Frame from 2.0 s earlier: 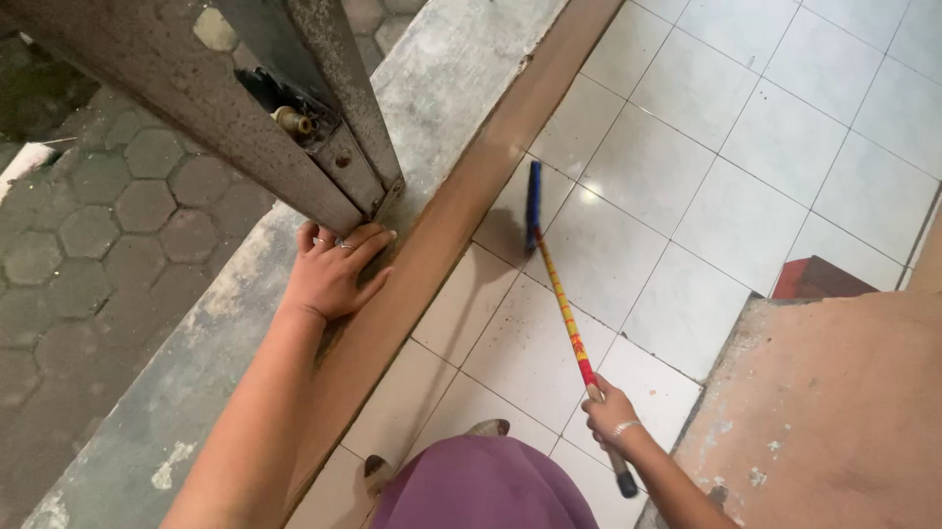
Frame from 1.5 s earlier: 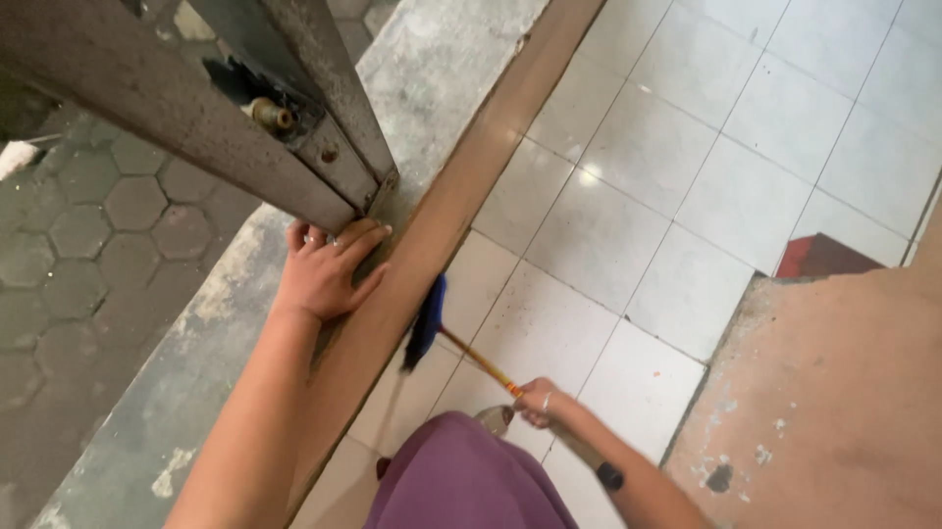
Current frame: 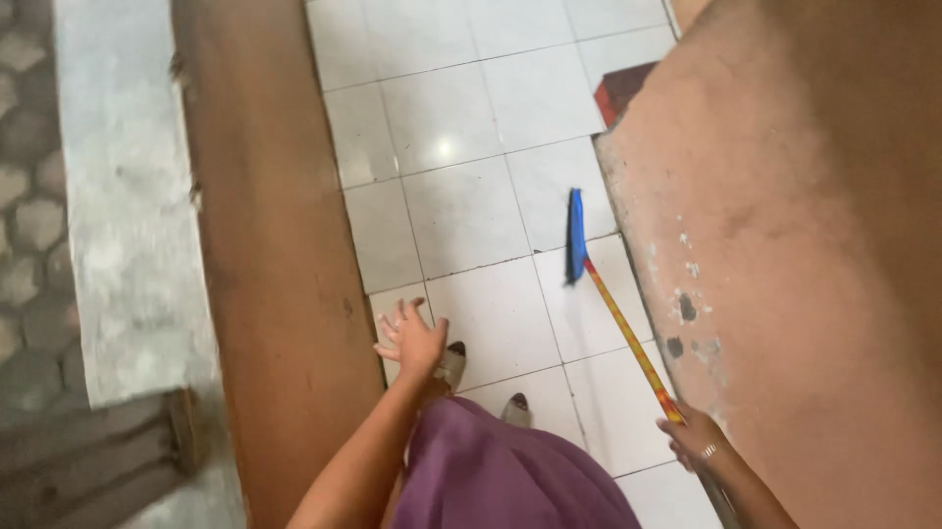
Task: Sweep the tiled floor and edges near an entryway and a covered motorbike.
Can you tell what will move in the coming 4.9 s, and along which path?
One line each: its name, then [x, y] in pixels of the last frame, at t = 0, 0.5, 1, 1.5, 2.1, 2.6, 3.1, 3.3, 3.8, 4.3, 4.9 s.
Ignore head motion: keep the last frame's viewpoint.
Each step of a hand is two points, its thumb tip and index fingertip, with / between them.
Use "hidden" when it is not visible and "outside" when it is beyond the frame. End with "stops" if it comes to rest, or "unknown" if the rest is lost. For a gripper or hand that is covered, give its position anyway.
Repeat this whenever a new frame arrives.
broom with blue head and yellow-red handle: [621, 326] outside [568, 290] [696, 500] outside [696, 351] [706, 333] [717, 444] [706, 309] [678, 162] outside
left hand: [446, 324]/[420, 300] [585, 252]/[594, 219] [602, 266]/[615, 235] [706, 363]/[732, 334] [786, 383]/[805, 347] [684, 317]/[676, 272] [710, 332]/[708, 288] [739, 331]/[738, 287] [693, 265]/[684, 218] [634, 119]/[614, 81] [526, 137]/[488, 124]
right hand: [658, 421]/[660, 408] outside [538, 323]/[534, 322] outside outside [643, 333]/[642, 334] [755, 492]/[756, 461] outside [747, 384]/[738, 371] [737, 213]/[726, 216] [647, 29]/[642, 22]

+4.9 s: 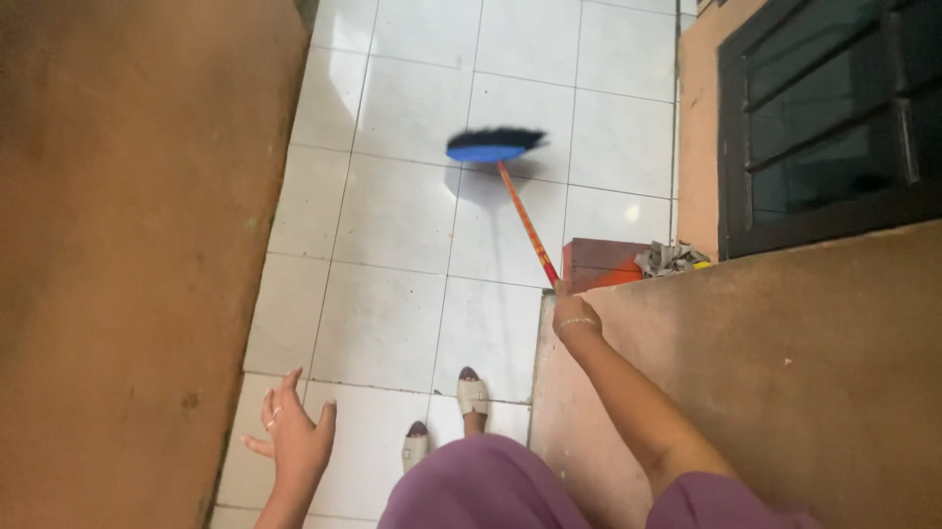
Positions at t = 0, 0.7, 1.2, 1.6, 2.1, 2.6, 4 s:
broom with blue head and yellow-red handle: [524, 219] [334, 507] [532, 197] [502, 250] outside [325, 300] [244, 117]
left hand: [334, 409]/[299, 376] [282, 476]/[233, 469] [275, 461]/[230, 449] [206, 478]/[146, 457] outside outside outside
right hand: [560, 302]/[564, 285] [419, 448]/[409, 446] [614, 202]/[617, 196] [615, 265]/[635, 262] outside [393, 288]/[406, 286] [303, 118]/[321, 107]

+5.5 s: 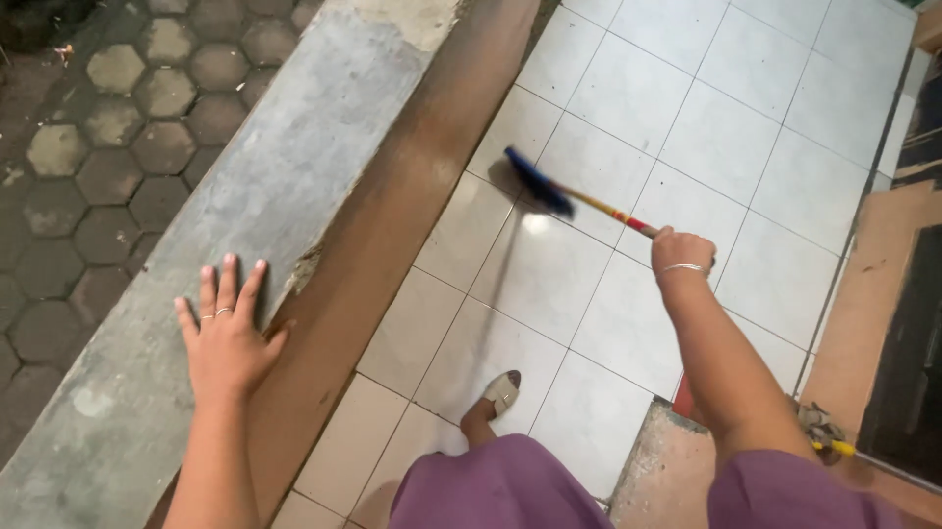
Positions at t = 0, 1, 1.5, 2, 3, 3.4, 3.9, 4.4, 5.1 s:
broom with blue head and yellow-red handle: [596, 204] outside [712, 277] [750, 328] [912, 326] [884, 290] outside [933, 299] [901, 321]
left hand: [290, 325]/[259, 263] [694, 315]/[723, 309] [709, 205]/[745, 199] [747, 200]/[783, 198] [934, 174]/outside outside outside outside outside
right hand: [670, 246]/[673, 246] outside [677, 260]/[678, 268] [682, 367]/[679, 369] [854, 301]/[837, 306] [846, 280]/[824, 288] [927, 288]/[905, 296] [900, 257]/[894, 253] [853, 297]/[846, 302]

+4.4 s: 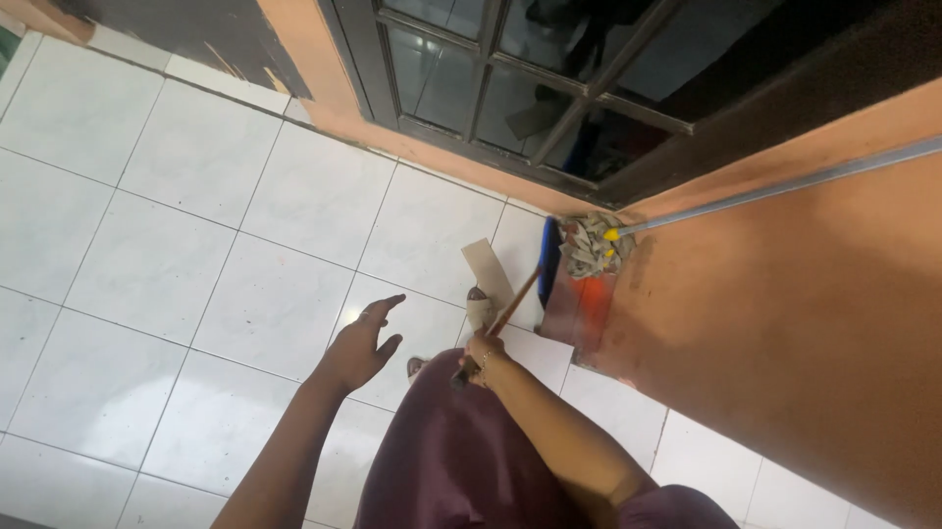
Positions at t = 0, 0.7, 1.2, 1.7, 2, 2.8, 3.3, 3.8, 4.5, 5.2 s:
broom with blue head and yellow-red handle: [515, 303] [539, 325] [475, 302] [446, 292] [542, 297] [555, 292] [403, 296] [421, 314] [483, 289] [461, 304]
left hand: [400, 339]/[401, 294] [372, 348]/[371, 303] [361, 343]/[361, 298] [399, 305]/[406, 265] [482, 291]/[497, 256] [455, 290]/[461, 252] [373, 320]/[368, 275] [380, 322]/[375, 274] [299, 367]/[287, 325] [322, 346]/[313, 300]
right hand: [471, 336]/[467, 344] [525, 392]/[528, 392] [487, 363]/[486, 353] [481, 381]/[479, 368] [526, 371]/[530, 365] [566, 383]/[564, 370] [395, 334]/[401, 333] [474, 396]/[454, 375] [478, 355]/[481, 347] [506, 379]/[492, 359]

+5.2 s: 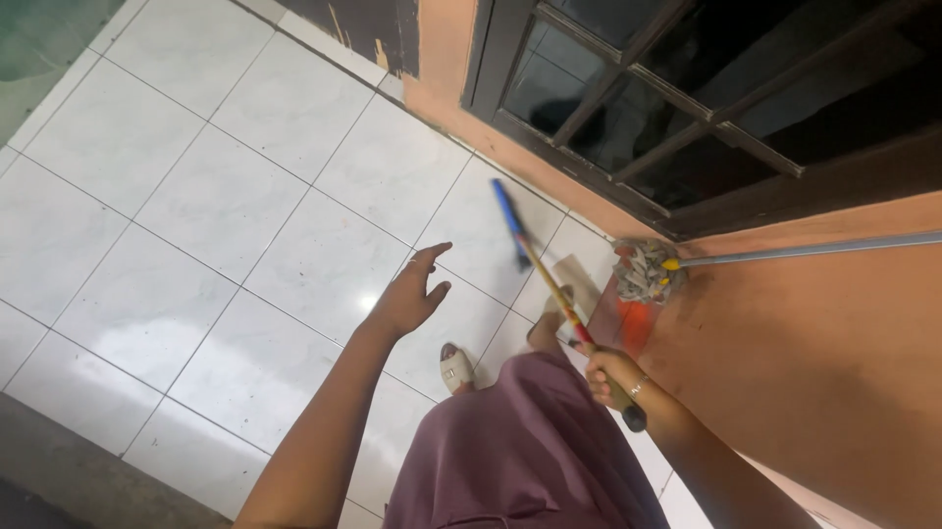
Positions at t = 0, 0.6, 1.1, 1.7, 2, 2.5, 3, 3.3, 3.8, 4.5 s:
broom with blue head and yellow-red handle: [552, 287] [446, 326] [500, 216] [406, 98] [471, 85] [345, 100] [551, 198] [498, 165] [278, 77] outside
left hand: [451, 287]/[451, 243] [426, 295]/[421, 253] [409, 238]/[398, 197] [406, 170]/[397, 140] [358, 117]/[343, 95] [314, 95]/[316, 69] [399, 40]/[439, 12] [328, 13]/outside [175, 40]/[198, 6] outside
right hand: [586, 364]/[570, 344] [447, 370]/[459, 372] [552, 287]/[545, 281] [475, 121]/[466, 132] [515, 137]/[518, 134] [431, 133]/[416, 143] [533, 236]/[535, 243] [466, 188]/[464, 196] [301, 125]/[325, 130] [242, 43]/[249, 50]

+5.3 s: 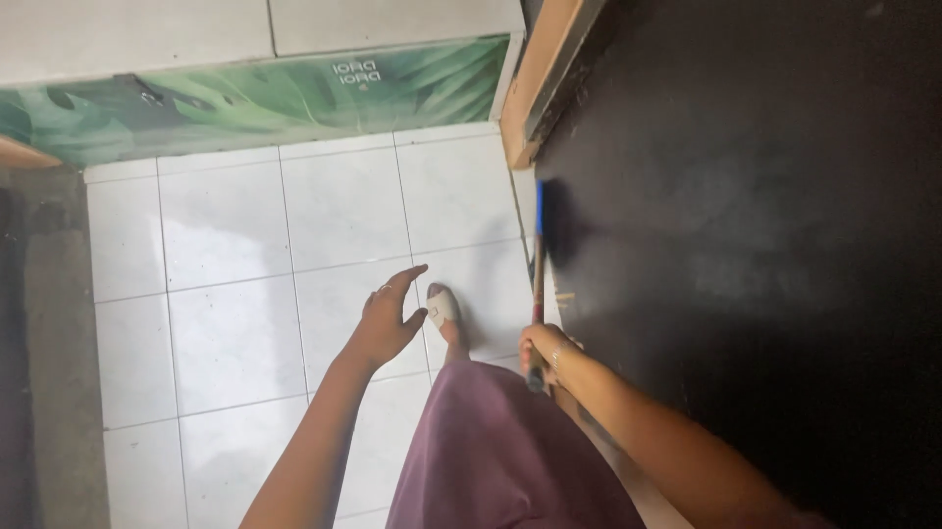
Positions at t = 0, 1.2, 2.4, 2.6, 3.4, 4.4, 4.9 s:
broom with blue head and yellow-red handle: [539, 279] [445, 131] [489, 99] [489, 127] [430, 116] [309, 66] [263, 127]
left hand: [424, 314]/[425, 265] [242, 192]/[217, 146] [309, 81]/[293, 39] [322, 84]/[309, 39] [208, 165]/[168, 123] [227, 147]/[180, 134] [223, 191]/[174, 194]
right hand: [519, 336]/[525, 338] [424, 163]/[426, 159] [575, 149]/[568, 138] [530, 174]/[534, 170] [444, 155]/[440, 147] [376, 36]/[373, 41] [212, 87]/[213, 88]

